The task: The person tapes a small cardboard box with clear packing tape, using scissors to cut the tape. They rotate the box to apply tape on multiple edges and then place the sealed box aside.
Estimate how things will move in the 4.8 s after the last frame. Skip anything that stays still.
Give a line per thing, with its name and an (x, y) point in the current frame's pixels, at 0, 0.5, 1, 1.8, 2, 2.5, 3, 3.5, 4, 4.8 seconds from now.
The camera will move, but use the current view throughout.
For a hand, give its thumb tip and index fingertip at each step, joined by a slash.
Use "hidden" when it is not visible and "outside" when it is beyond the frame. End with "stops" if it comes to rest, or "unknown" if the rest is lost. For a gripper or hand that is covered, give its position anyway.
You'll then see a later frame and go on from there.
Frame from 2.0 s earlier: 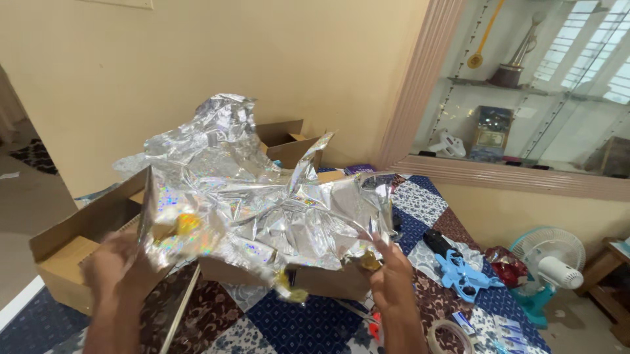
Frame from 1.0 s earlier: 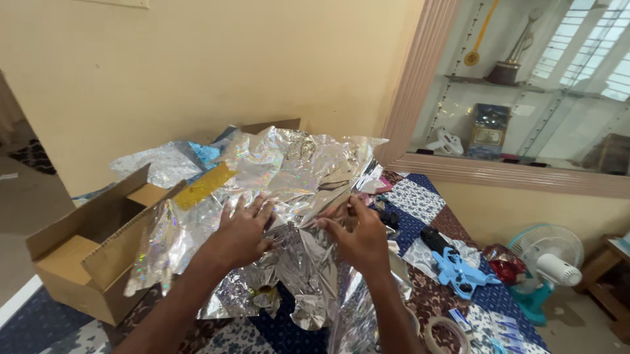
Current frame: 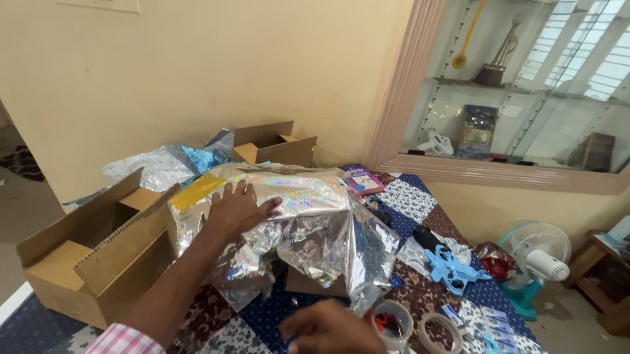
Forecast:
silver holographic wrapping foil: (290, 221) (287, 219) (279, 218) (258, 224) (269, 239) (287, 245) (297, 240) (263, 249) stops
tape-sealed yellow-brown cardboard box: hidden (326, 256) (313, 253) (361, 228) (410, 235) (532, 259) (564, 244) (376, 208) (466, 255) (458, 275)
left hand: (278, 200)/(248, 183) (270, 194)/(250, 181) (271, 193)/(250, 184) (266, 212)/(272, 211) (274, 220)/(259, 231) (296, 232)/(272, 211) (305, 235)/(283, 216) (220, 265)/(211, 254) (184, 331)/(171, 331) outside
right hand: (299, 349)/(292, 335) (337, 250)/(342, 251) (339, 213)/(338, 215) (426, 215)/(432, 215) (470, 227)/(495, 233) (618, 274)/(627, 283) outside (466, 240)/(454, 234) (550, 296)/(543, 287) (486, 291)/(527, 306)

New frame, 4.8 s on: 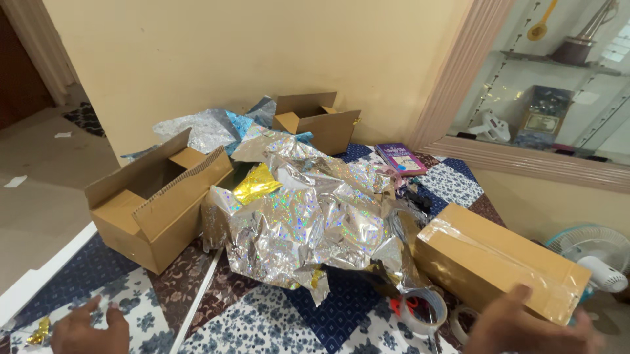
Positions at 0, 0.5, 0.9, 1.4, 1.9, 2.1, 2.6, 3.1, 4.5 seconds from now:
silver holographic wrapping foil: (300, 214) (300, 219) (397, 204) (487, 254) (492, 272) stops
closed cardboard box with torn edge: (275, 234) (275, 234) (275, 234) (275, 234) (274, 197) (275, 199) (277, 203) stops
plain closed cardboard box: (352, 257) (352, 257) (352, 257) (352, 257) (351, 216) (357, 217) (349, 216) (349, 212) (353, 215)
glass shelf with white trim: (113, 290) (113, 290) (113, 290) (113, 290) (113, 290) (113, 290) (113, 290) (113, 290) (103, 241)
long open cardboard box: (159, 202) (159, 202) (159, 202) (159, 202) (159, 202) (159, 202) (159, 202) (159, 202) (180, 186)
left hand: (112, 313)/(96, 307) (173, 302)/(169, 293) (347, 277)/(327, 220) (373, 291)/(371, 268) (243, 201)/(219, 198) (251, 212)/(240, 208) (249, 219)/(243, 212) (170, 247)/(173, 249) outside
right hand: (525, 289)/(570, 311) (364, 229)/(376, 224) (531, 198)/(530, 201) (598, 296)/outside (356, 223)/(386, 212) (369, 225)/(393, 226) (371, 225)/(387, 214) (341, 228)/(361, 213) (159, 248)/(231, 216)

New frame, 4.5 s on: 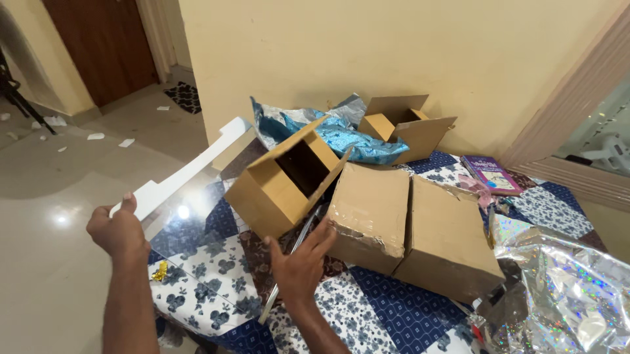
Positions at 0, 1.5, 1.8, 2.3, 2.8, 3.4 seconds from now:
glass shelf with white trim: (231, 226) (251, 146) (362, 206) (409, 226) (397, 201) (406, 180)
left hand: (127, 196)/(126, 205) (137, 95)/(133, 99) (265, 97)/(263, 104) (340, 169)/(338, 173) (336, 169)/(335, 169) (337, 146)/(338, 129)
right hand: (267, 238)/(329, 217) (406, 182)/(396, 175) (524, 262)/(500, 256) (564, 289)/(540, 282) (505, 251)/(489, 251) (514, 244)/(496, 242)

